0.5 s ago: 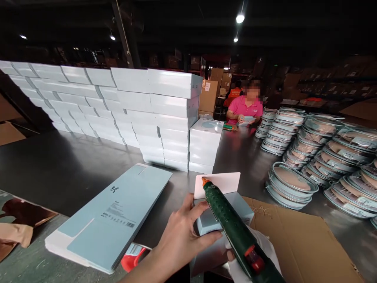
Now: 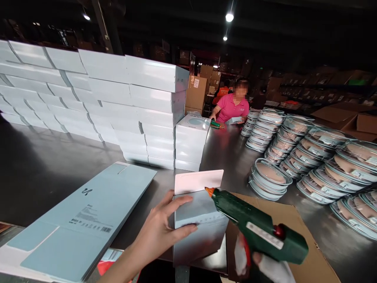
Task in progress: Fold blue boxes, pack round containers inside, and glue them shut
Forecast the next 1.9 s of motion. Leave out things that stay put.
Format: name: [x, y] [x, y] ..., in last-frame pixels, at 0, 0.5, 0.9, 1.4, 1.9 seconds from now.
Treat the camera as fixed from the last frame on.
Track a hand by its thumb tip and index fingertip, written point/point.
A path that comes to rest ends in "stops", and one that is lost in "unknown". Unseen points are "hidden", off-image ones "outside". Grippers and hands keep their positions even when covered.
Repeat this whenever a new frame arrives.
light blue cardboard box: [199, 219] [193, 221] [189, 222] [187, 223] [233, 133]
green hot glue gun: [259, 230] [254, 226] [250, 222] stops
left hand: [191, 223]/[192, 200] [180, 236]/[186, 209] [174, 237]/[168, 203] [170, 227]/[173, 216] [143, 209]/[146, 196]

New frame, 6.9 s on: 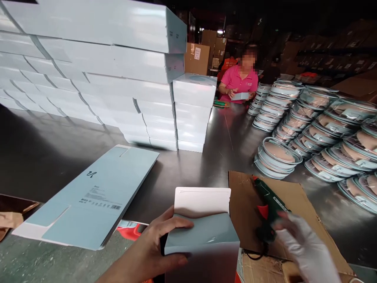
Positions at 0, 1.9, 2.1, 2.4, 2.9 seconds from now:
green hot glue gun: [272, 206] [281, 209] stops
light blue cardboard box: [202, 240] [186, 214] [188, 217] [201, 202] [193, 197]
round wrapped containers: [280, 154] hidden hidden [223, 182] [195, 185]
left hand: [183, 260]/[193, 231] [161, 227]/[173, 199] [156, 231]/[184, 186] [175, 201]/[184, 168] [163, 206]/[179, 191]

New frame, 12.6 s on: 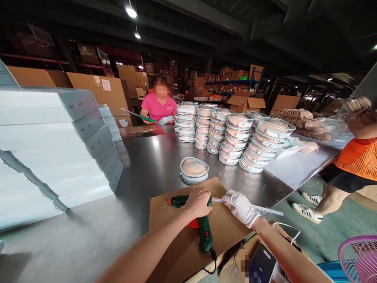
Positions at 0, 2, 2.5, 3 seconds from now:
green hot glue gun: [197, 209] outside stops
long translucent glue stick: [250, 207] hidden [159, 253] [159, 253]

